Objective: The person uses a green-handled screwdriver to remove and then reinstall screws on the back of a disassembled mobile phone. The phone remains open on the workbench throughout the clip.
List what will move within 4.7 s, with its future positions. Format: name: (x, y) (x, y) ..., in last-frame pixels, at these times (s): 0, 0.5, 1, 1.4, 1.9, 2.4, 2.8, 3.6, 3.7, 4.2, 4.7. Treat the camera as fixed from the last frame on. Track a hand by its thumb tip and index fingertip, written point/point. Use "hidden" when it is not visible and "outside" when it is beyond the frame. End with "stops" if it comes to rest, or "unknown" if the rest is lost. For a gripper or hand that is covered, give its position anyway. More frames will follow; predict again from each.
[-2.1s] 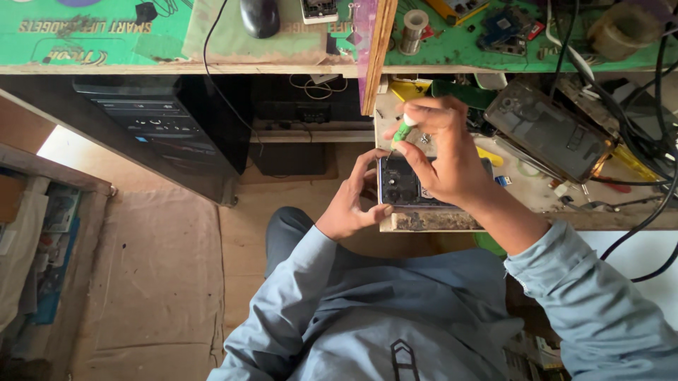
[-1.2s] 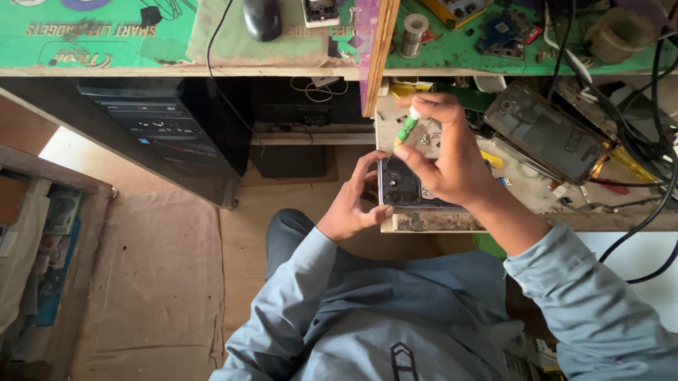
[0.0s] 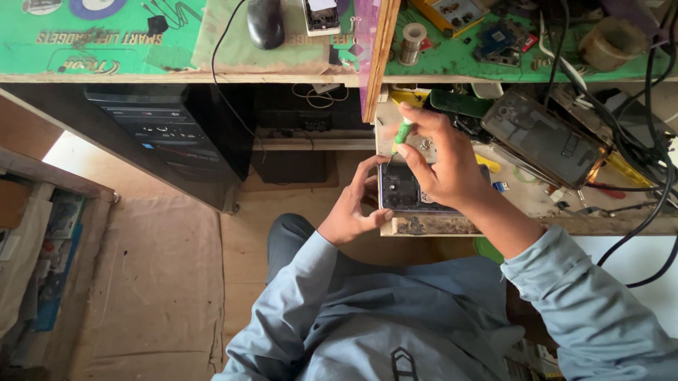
green-handled precision screwdriver: (400, 137) (405, 136) (403, 143) (405, 142) (404, 138) (465, 104) (456, 105) (458, 105) (463, 102) (442, 120) (413, 140)
right hand: (400, 144)/(408, 105) (397, 146)/(414, 106) (397, 152)/(412, 118) (396, 152)/(413, 115) (397, 152)/(411, 109) (454, 104)/(490, 71) (446, 109)/(474, 74) (450, 106)/(477, 72) (457, 104)/(488, 70) (438, 125)/(469, 81) (408, 147)/(427, 103)

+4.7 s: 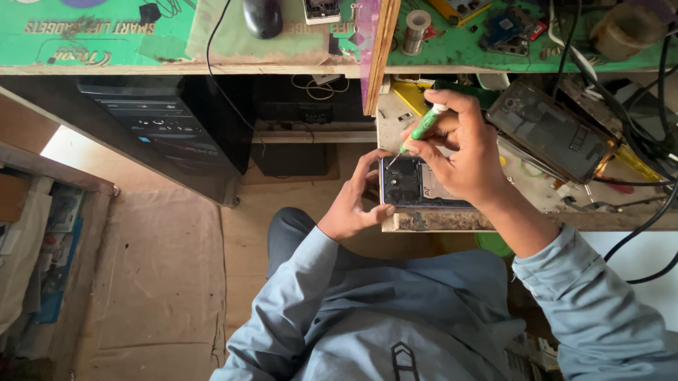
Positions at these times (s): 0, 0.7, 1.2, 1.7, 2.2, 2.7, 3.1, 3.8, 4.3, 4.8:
green-handled precision screwdriver: (416, 133) (413, 135) (406, 144) (404, 138) (406, 136) (404, 137) (404, 136) (403, 140) (412, 137) (407, 142)
right hand: (411, 141)/(432, 95) (409, 144)/(425, 99) (401, 157)/(414, 114) (399, 158)/(413, 98) (399, 156)/(420, 92) (397, 157)/(417, 95) (398, 157)/(418, 93) (395, 161)/(413, 103) (398, 158)/(426, 97) (397, 163)/(415, 104)

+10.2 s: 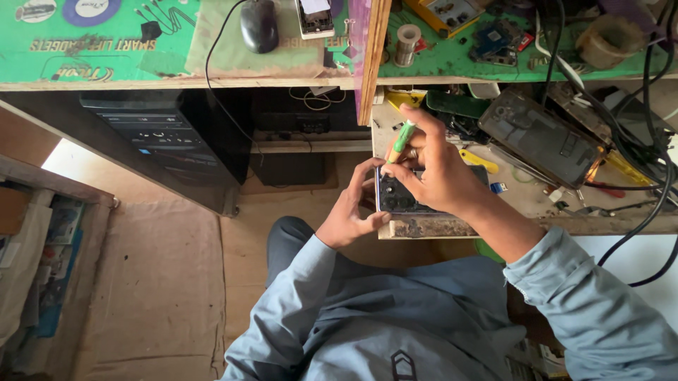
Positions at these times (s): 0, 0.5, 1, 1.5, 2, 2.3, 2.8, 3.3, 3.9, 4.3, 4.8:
green-handled precision screwdriver: (399, 145) (401, 147) (400, 144) (400, 140) (399, 143) (400, 144) (402, 147) (399, 158) (395, 169) (396, 170) (401, 168)
right hand: (389, 169)/(406, 108) (390, 170)/(409, 109) (388, 166)/(407, 106) (390, 162)/(408, 101) (388, 165)/(406, 106) (390, 165)/(411, 107) (391, 169)/(415, 108) (387, 177)/(405, 127) (387, 178)/(397, 145) (391, 179)/(397, 148) (394, 179)/(403, 142)

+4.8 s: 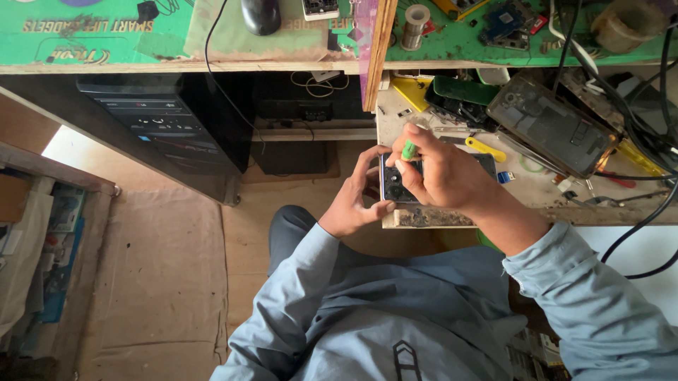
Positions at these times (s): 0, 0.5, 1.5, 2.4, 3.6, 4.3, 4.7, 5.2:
green-handled precision screwdriver: (407, 153) (402, 150) (399, 139) (397, 138) (401, 138) (396, 142) stops
right hand: (398, 165)/(410, 126) (397, 164)/(408, 119) (389, 155)/(407, 108) (396, 147)/(402, 109) (392, 152)/(409, 112) (390, 153)/(402, 113) stops

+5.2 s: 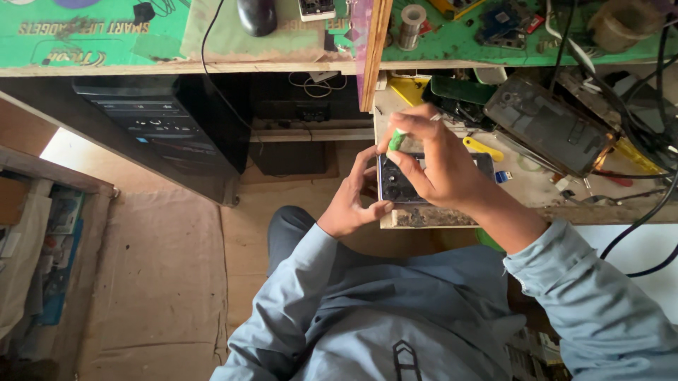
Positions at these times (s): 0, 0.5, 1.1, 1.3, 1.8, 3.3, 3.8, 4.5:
green-handled precision screwdriver: (395, 143) (394, 141) (399, 135) (398, 136) (409, 135) (449, 96) (449, 98) (442, 105)
left hand: (390, 208)/(383, 149) (389, 208)/(381, 148) (390, 208)/(382, 148) (390, 208)/(381, 150) (390, 207)/(383, 151) (391, 208)/(385, 151) (390, 208)/(385, 150) (395, 164)/(391, 148)
right hand: (388, 154)/(400, 114) (383, 155)/(399, 115) (386, 151)/(403, 104) (389, 156)/(405, 107) (406, 145)/(430, 102) (442, 101)/(470, 62) (443, 103)/(482, 62) (434, 111)/(473, 64)

